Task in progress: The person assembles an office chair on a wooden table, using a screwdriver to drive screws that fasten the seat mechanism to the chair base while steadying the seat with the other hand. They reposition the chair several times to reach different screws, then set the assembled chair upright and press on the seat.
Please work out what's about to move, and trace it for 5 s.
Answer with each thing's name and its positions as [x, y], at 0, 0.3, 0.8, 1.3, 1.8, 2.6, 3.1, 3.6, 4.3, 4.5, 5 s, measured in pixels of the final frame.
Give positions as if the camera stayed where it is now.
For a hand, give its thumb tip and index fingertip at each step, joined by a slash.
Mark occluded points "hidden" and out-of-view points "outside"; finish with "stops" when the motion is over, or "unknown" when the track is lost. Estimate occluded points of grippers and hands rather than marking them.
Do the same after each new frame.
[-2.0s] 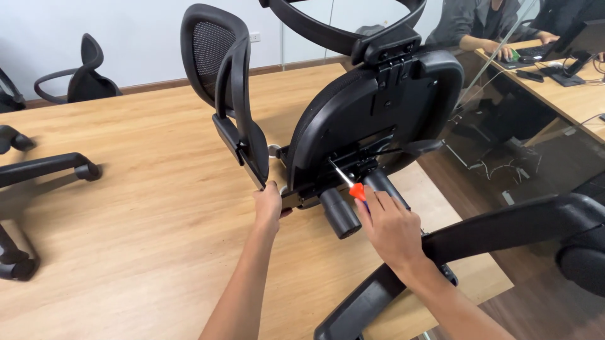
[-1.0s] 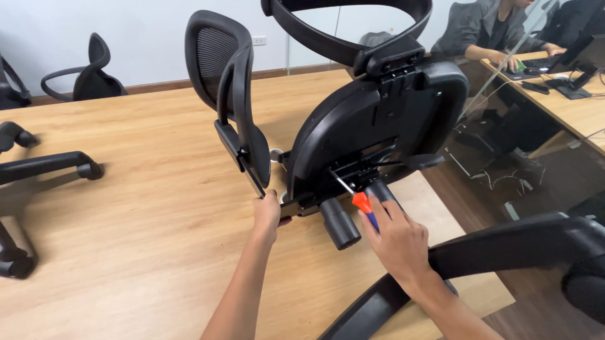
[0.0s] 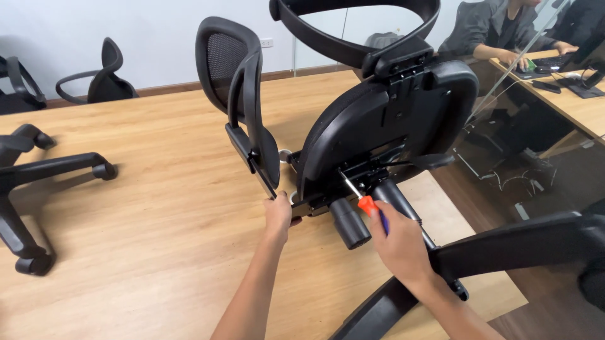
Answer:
orange and blue screwdriver: [367, 204] [367, 204] [367, 201] [373, 200] [370, 199] [377, 196] stops
right hand: [374, 211]/[376, 202] [384, 207]/[373, 215] [368, 215]/[375, 198] [385, 200]/[372, 212] [372, 214]/[378, 194] [379, 213]/[380, 196] [382, 194]/[371, 205] [373, 213]/[379, 195] [386, 195]/[371, 200] [372, 208]/[375, 196] [380, 194]/[376, 201]

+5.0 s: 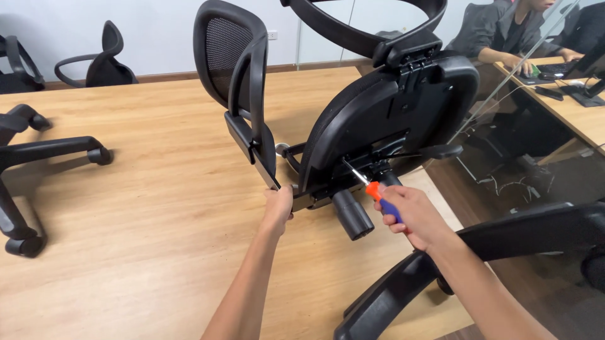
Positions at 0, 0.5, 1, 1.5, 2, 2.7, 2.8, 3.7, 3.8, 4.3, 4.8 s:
right hand: [380, 190]/[375, 196] [371, 210]/[375, 193] [383, 191]/[371, 202] [371, 212]/[378, 197] [381, 194]/[378, 208] [373, 213]/[378, 188] [375, 209]/[379, 190] [375, 205]/[380, 183] [377, 201]/[379, 191] [383, 204]/[384, 190] [387, 193]/[384, 196]

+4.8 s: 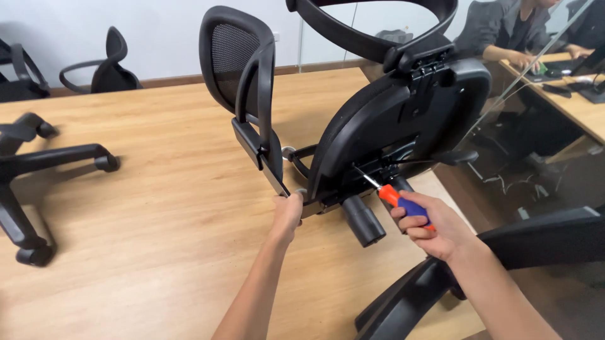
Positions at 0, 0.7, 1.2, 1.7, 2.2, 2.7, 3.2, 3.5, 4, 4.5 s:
right hand: [400, 200]/[397, 202] [380, 205]/[391, 190] [387, 199]/[379, 209] [383, 207]/[390, 194] [392, 205]/[385, 206] [384, 199]/[382, 210] [382, 202]/[389, 206] [377, 201]/[383, 204] [385, 194]/[378, 210] [388, 207]/[397, 185]

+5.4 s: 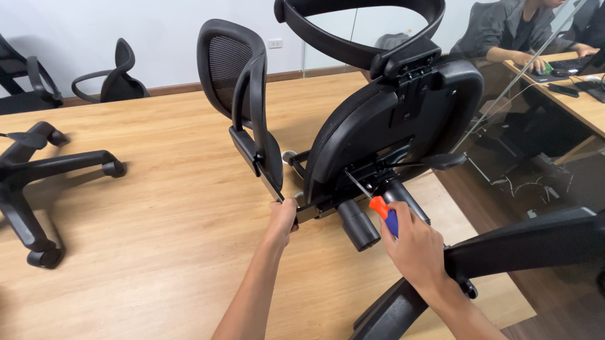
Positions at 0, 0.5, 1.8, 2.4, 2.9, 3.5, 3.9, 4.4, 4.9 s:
orange and blue screwdriver: [378, 205] [376, 201] [382, 212] [381, 241] [368, 241] [369, 241] [363, 269] [367, 290] [452, 230]
black mesh-back office chair: [383, 149] [383, 150] [381, 151] [335, 175] [319, 199] [306, 208] [306, 220] [291, 231] [318, 279]
left hand: [293, 202]/[287, 203] [293, 203]/[287, 204] [291, 207]/[291, 209] [289, 247]/[296, 248] [290, 258]/[297, 258] [273, 274]/[277, 266] [238, 295]/[238, 270] [210, 325]/[213, 299] [247, 307]/[202, 304]
right hand: [381, 222]/[391, 208] [380, 218]/[387, 203] [378, 227]/[382, 221] [375, 249]/[380, 238] [367, 254]/[372, 244] [373, 259]/[374, 238] [371, 281]/[367, 258] [376, 309]/[369, 280] [477, 267]/[480, 242]

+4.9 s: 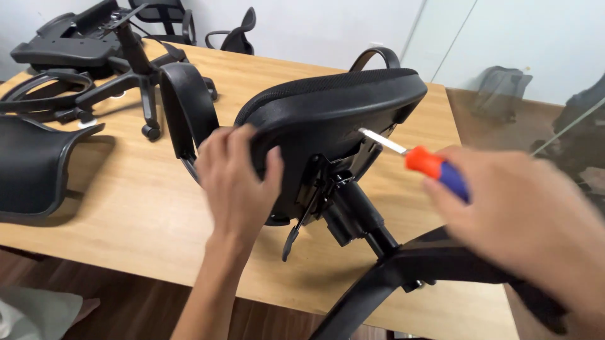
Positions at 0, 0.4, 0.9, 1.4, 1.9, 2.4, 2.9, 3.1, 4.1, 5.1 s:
orange and blue screwdriver: [423, 161] [433, 182] [414, 193] [413, 195] [410, 198] [410, 194] [409, 199] [407, 197] [414, 195] [361, 222]
black mesh-back office chair: [321, 162] [336, 174] [347, 177] [348, 178] [349, 178] [353, 177] [354, 178] [353, 178] [356, 178] [343, 192]
left hand: [274, 154]/[253, 136] [360, 141]/[364, 92] [364, 138]/[389, 94] [367, 140]/[390, 94] [368, 138]/[391, 94] [368, 135]/[395, 94] [370, 134]/[397, 94] [369, 135]/[396, 94] [372, 136]/[399, 97] [333, 165]/[325, 110]
right hand: [426, 186]/[443, 184] [433, 194]/[441, 193] [417, 202]/[422, 195] [416, 207]/[420, 203] [412, 208]/[419, 204] [419, 196]/[414, 203] [420, 196]/[404, 209] [414, 201]/[409, 206] [409, 200]/[417, 207] [363, 221]/[362, 239]

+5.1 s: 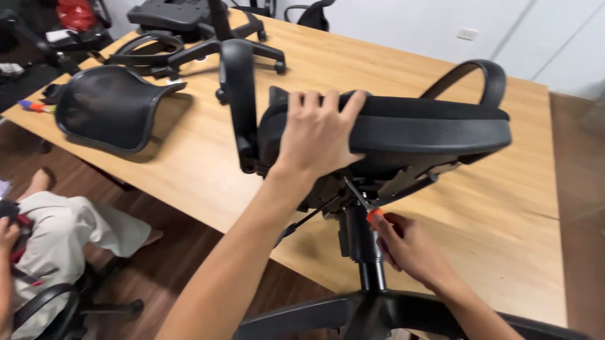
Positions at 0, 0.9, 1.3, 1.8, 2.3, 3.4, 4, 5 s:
orange and blue screwdriver: [375, 216] [411, 197] [413, 181] [404, 173] [402, 175] [387, 171] [390, 169] [385, 166]
black mesh-back office chair: [359, 181] [382, 160] [390, 139] [390, 143] [390, 144] [377, 145] stops
left hand: [355, 151]/[356, 90] [405, 115]/[396, 74] [399, 96]/[387, 52] [401, 101]/[387, 52] [402, 101]/[388, 57] [394, 98]/[380, 61] [394, 99]/[381, 58] [382, 103]/[369, 48]
right hand: [376, 215]/[374, 234] [417, 194]/[407, 210] [416, 178]/[411, 197] [406, 173]/[398, 185] [405, 173]/[397, 188] [397, 162]/[390, 179] [397, 161]/[389, 180] [393, 154]/[388, 178]

